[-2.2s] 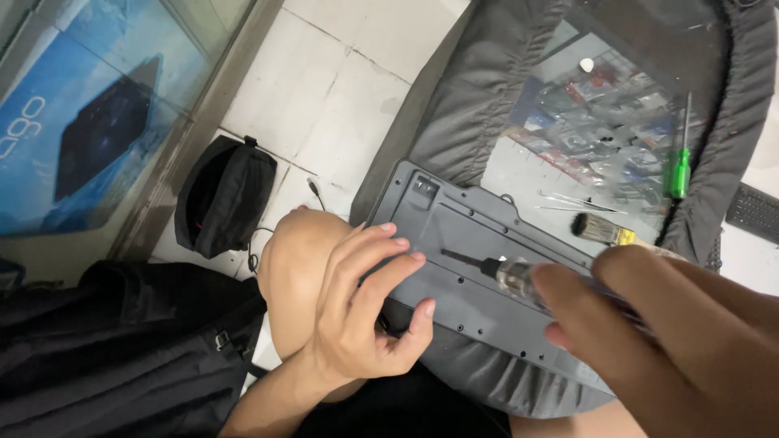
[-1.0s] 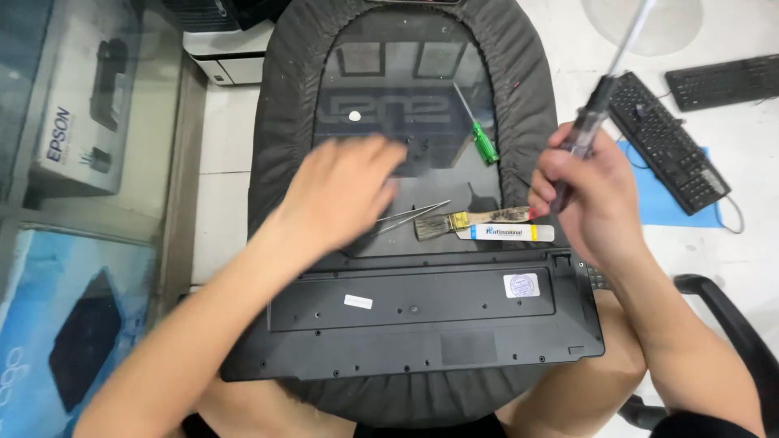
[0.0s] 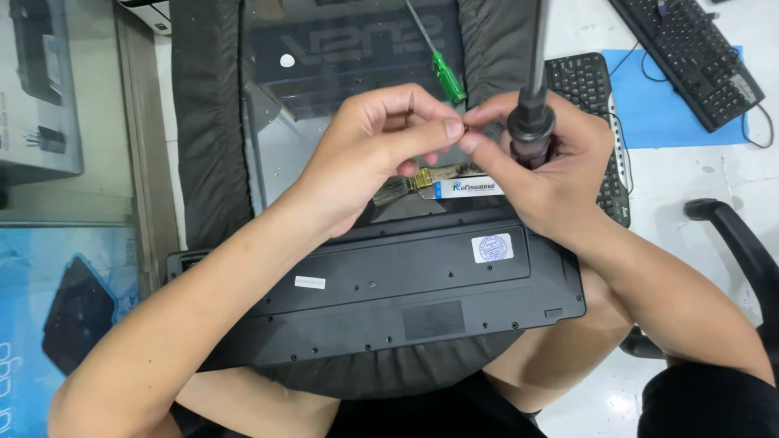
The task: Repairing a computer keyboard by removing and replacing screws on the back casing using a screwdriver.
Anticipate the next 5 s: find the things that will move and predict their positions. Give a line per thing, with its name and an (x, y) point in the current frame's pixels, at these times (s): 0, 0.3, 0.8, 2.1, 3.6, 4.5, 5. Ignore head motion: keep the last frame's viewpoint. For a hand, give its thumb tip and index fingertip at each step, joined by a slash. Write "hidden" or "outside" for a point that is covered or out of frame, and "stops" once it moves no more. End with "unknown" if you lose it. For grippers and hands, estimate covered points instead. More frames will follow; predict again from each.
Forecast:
clear-handled screwdriver: (532, 125) (526, 148) (446, 256) (485, 257) hidden (555, 281) (525, 290)
small black screw: (466, 127) (463, 143) hidden hidden (430, 272) hidden hidden
left hand: (459, 131)/(455, 134) (458, 149)/(451, 159) (264, 244)/(240, 184) (167, 260)/(111, 239) (443, 314)/(414, 267) stops
right hand: (463, 131)/(475, 122) (459, 148)/(473, 144) (459, 268)/(443, 251) (516, 278)/(500, 237) unknown

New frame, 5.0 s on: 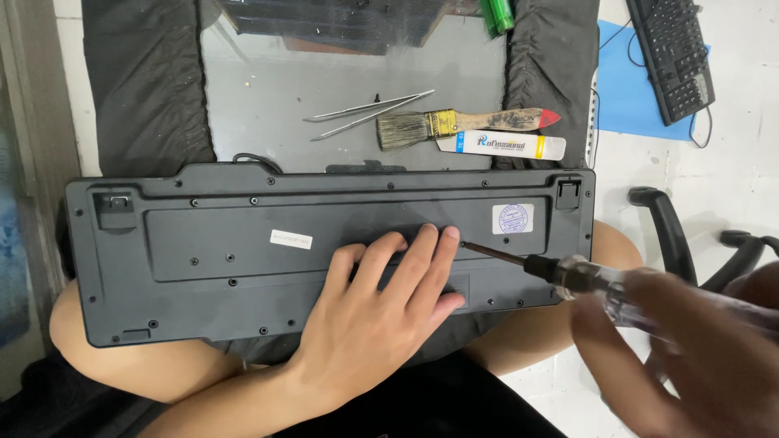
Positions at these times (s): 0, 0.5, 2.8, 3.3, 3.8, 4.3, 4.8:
clear-handled screwdriver: (575, 277) (573, 274) (647, 298) (619, 291) (604, 296) (574, 303) (571, 299)
small black screw: hidden (468, 237) (502, 247) (476, 244) (473, 245) (452, 245) (453, 245)
left hand: (464, 292)/(448, 234) (459, 288)/(437, 228) (450, 312)/(430, 241) (448, 313)/(426, 243) (455, 312)/(436, 243) (453, 315)/(433, 247) (457, 314)/(435, 249)
right hand: (619, 332)/(621, 293) (540, 248)/(550, 233) (740, 314)/(714, 333) (680, 364)/(660, 353) (713, 430)/(708, 305) (638, 361)/(669, 297) (595, 367)/(618, 288)

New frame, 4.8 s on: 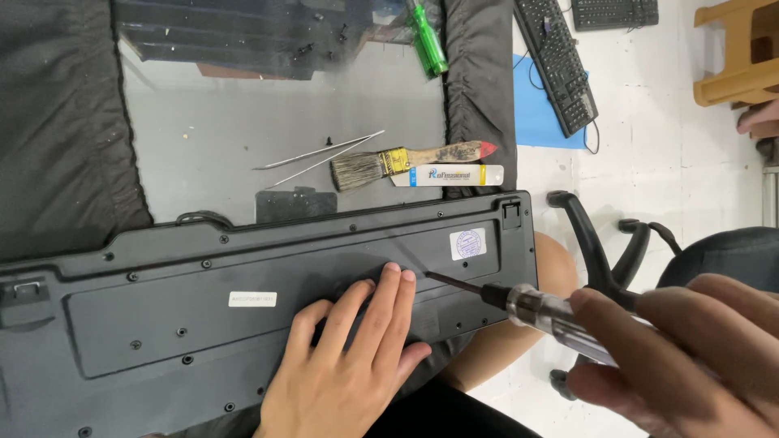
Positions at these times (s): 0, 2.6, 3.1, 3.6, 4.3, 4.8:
clear-handled screwdriver: (536, 308) (621, 279) (596, 284) (554, 293) (552, 287) (556, 287)
small black screw: (427, 274) (475, 256) (458, 258) (429, 262) (426, 267) (432, 264)
left hand: (432, 337)/(405, 277) (411, 338)/(387, 272) (406, 338)/(385, 268) (384, 351)/(383, 201) (387, 360)/(386, 212) (383, 363)/(381, 216)
right hand: (565, 366)/(574, 293) (706, 335)/(684, 272) unknown

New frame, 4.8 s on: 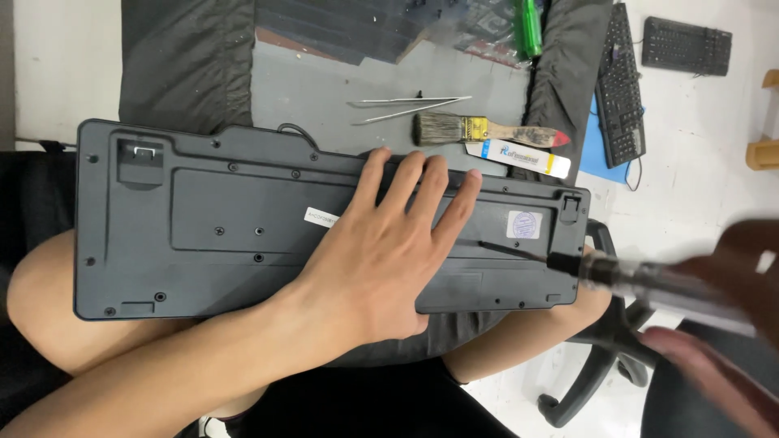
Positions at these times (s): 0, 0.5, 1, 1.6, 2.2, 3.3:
clear-handled screwdriver: (605, 288) (604, 292) (604, 293) (601, 294) (591, 290) (672, 232)
left hand: (427, 319)/(473, 174) (430, 313)/(472, 174) (430, 318)/(469, 176) (428, 320)/(476, 186) (430, 326)/(485, 192) (485, 320)/(517, 237)

